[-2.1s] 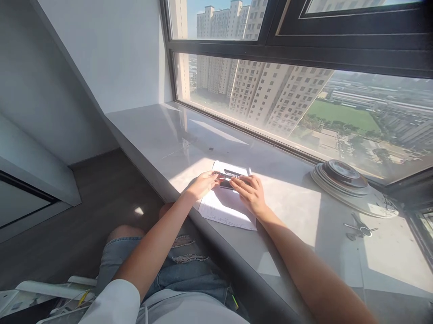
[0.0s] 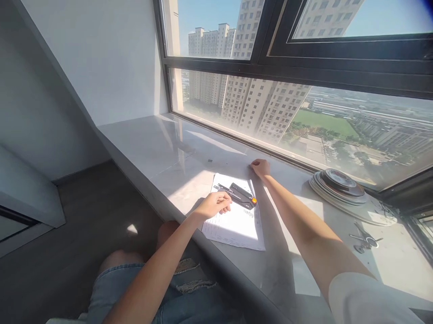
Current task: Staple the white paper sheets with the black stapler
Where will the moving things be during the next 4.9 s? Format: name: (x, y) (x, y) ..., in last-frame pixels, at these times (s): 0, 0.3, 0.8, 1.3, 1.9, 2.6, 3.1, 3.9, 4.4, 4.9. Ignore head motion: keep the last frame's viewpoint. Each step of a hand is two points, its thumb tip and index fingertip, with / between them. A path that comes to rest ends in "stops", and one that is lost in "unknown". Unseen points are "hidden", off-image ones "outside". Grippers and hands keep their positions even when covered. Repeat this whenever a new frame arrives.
black stapler: (240, 195) (240, 195) (240, 195) (239, 193) (245, 188) (244, 189) stops
small strip of staples: (210, 159) (210, 159) (211, 162) (212, 164) (229, 174) hidden hidden hidden hidden hidden
left hand: (234, 201)/(230, 205) (217, 179)/(216, 186) (210, 165)/(216, 164) (211, 164)/(216, 164) (231, 175)/(237, 175) (233, 184)/(233, 183) (232, 184)/(233, 184) (231, 184)/(232, 184) (225, 181)/(226, 180) (228, 184)/(233, 181)
right hand: (251, 165)/(251, 165) (261, 175)/(258, 176) (259, 185)/(258, 188) (242, 198)/(243, 194) (246, 192)/(249, 193) (246, 193)/(249, 193) (245, 193)/(250, 194) (245, 193)/(249, 193) (245, 192)/(249, 194) (244, 192)/(246, 191)

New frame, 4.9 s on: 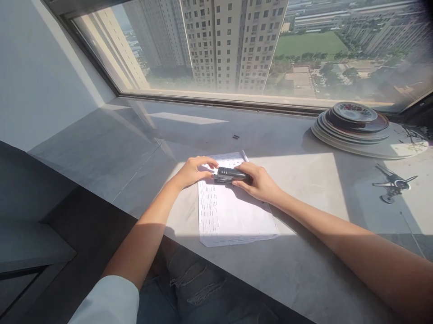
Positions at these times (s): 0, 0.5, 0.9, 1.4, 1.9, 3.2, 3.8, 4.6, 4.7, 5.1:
black stapler: (233, 176) (234, 176) (259, 171) (245, 165) (245, 165) (242, 175) (239, 174) (240, 179) (239, 180) (240, 184)
left hand: (212, 174)/(217, 168) (215, 169)/(213, 161) (170, 139)/(177, 151) (154, 142)/(153, 157) (119, 151)/(131, 165) (224, 193)/(223, 177) (222, 189)/(223, 169) (217, 161)/(221, 164) (219, 166)/(222, 166) (219, 169)/(222, 170)
right hand: (233, 181)/(236, 177) (231, 182)/(236, 178) (261, 169)/(259, 167) (224, 154)/(228, 140) (189, 160)/(188, 146) (244, 184)/(244, 176) (254, 167)/(246, 170) (256, 189)/(243, 186) (254, 193)/(240, 194) (250, 199)/(237, 209)

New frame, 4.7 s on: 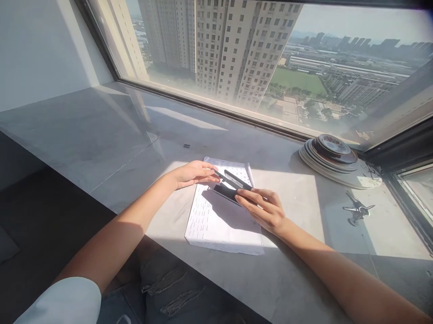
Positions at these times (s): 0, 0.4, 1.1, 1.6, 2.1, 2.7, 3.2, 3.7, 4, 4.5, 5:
small strip of staples: (187, 146) (187, 146) (187, 146) (187, 146) (187, 146) (187, 146) (195, 152) (209, 159) (213, 164) (215, 163) (214, 157)
left hand: (216, 171)/(218, 171) (217, 174)/(218, 175) (215, 176)/(211, 177) (225, 197)/(223, 189) (225, 197)/(227, 191) (185, 155)/(190, 146) (191, 155)/(199, 153) (204, 160)/(209, 159) (210, 167)/(211, 161) (213, 166)/(213, 160) (211, 160)/(212, 155)
right hand: (247, 202)/(235, 201) (242, 207)/(229, 216) (242, 189)/(248, 186) (229, 212)/(219, 206) (238, 206)/(226, 199) (266, 172)/(265, 163) (266, 173)/(263, 168) (267, 175)/(262, 171) stops

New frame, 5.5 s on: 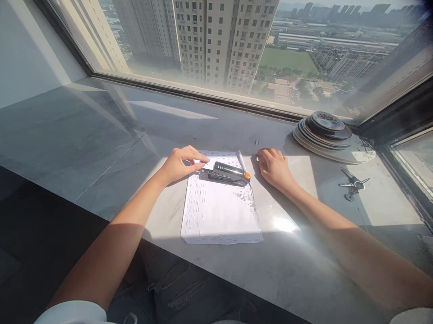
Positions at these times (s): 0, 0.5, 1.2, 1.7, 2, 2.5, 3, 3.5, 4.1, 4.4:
left hand: (205, 166)/(209, 161) (208, 172)/(210, 170) (210, 173)/(210, 170) (210, 174)/(210, 172) (209, 174)/(209, 170) (209, 175)/(209, 170) (206, 175)/(207, 170) (197, 171)/(197, 167) (206, 168)/(209, 168) (209, 168)/(210, 169)
right hand: (262, 161)/(256, 158) (262, 161)/(256, 158) (261, 161)/(256, 158) (261, 161)/(256, 158) (262, 161)/(256, 158) (261, 161)/(256, 158) (261, 162)/(256, 158) (249, 175)/(243, 164) (237, 183)/(234, 170) (235, 183)/(233, 171)

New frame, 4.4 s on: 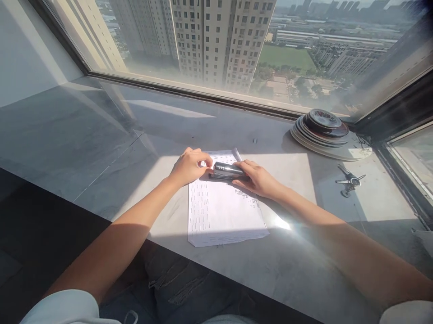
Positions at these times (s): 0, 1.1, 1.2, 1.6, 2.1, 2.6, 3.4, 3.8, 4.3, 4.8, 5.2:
black stapler: (229, 171) (275, 179) (275, 179) (275, 179) (275, 179) (275, 179) (242, 164) (266, 187) (273, 191) (268, 192) (267, 191)
white paper sheets: (225, 200) (225, 200) (225, 200) (225, 200) (225, 200) (225, 200) (218, 210) (219, 209) (219, 202) (217, 196) (216, 189)
left hand: (208, 167)/(208, 168) (135, 125)/(137, 151) (121, 125)/(129, 152) (106, 125)/(122, 150) (105, 127)/(121, 151) (145, 128)/(140, 149) (213, 164)/(218, 162) (239, 201)/(248, 198) (237, 213)/(251, 203) (234, 201)/(249, 204) (227, 197)/(246, 203)
right hand: (234, 182)/(231, 169) (254, 155)/(254, 142) (249, 156)/(250, 143) (205, 151)/(210, 137) (176, 154)/(179, 137) (220, 157)/(218, 144) (239, 173)/(243, 170) (267, 190)/(265, 188) (265, 188)/(263, 186) (267, 186)/(255, 186) (266, 185)/(256, 189)

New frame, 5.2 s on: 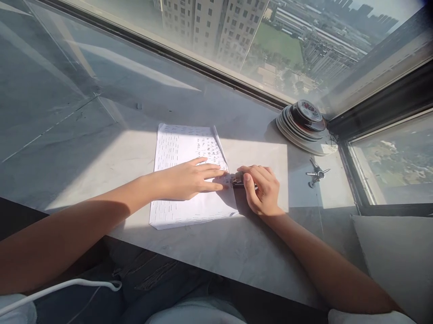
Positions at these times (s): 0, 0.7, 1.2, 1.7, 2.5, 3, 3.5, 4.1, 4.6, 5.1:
white paper sheets: (192, 176) (192, 173) (194, 174) (191, 167) stops
left hand: (204, 184)/(224, 191) (213, 197)/(228, 195) (212, 210)/(230, 200) (208, 203)/(222, 193) (208, 205)/(222, 195) (208, 204)/(225, 195) (207, 204)/(225, 195) (208, 204)/(225, 193) (208, 204)/(225, 193) (209, 208)/(225, 186)
right hand: (247, 174)/(236, 177) (245, 175)/(232, 171) (244, 175)/(233, 173) (245, 174)/(234, 174) (243, 175)/(233, 174) (241, 176)/(232, 175) (240, 176)/(231, 175) (235, 175)/(231, 178) (243, 172)/(236, 176) (253, 167)/(245, 174)

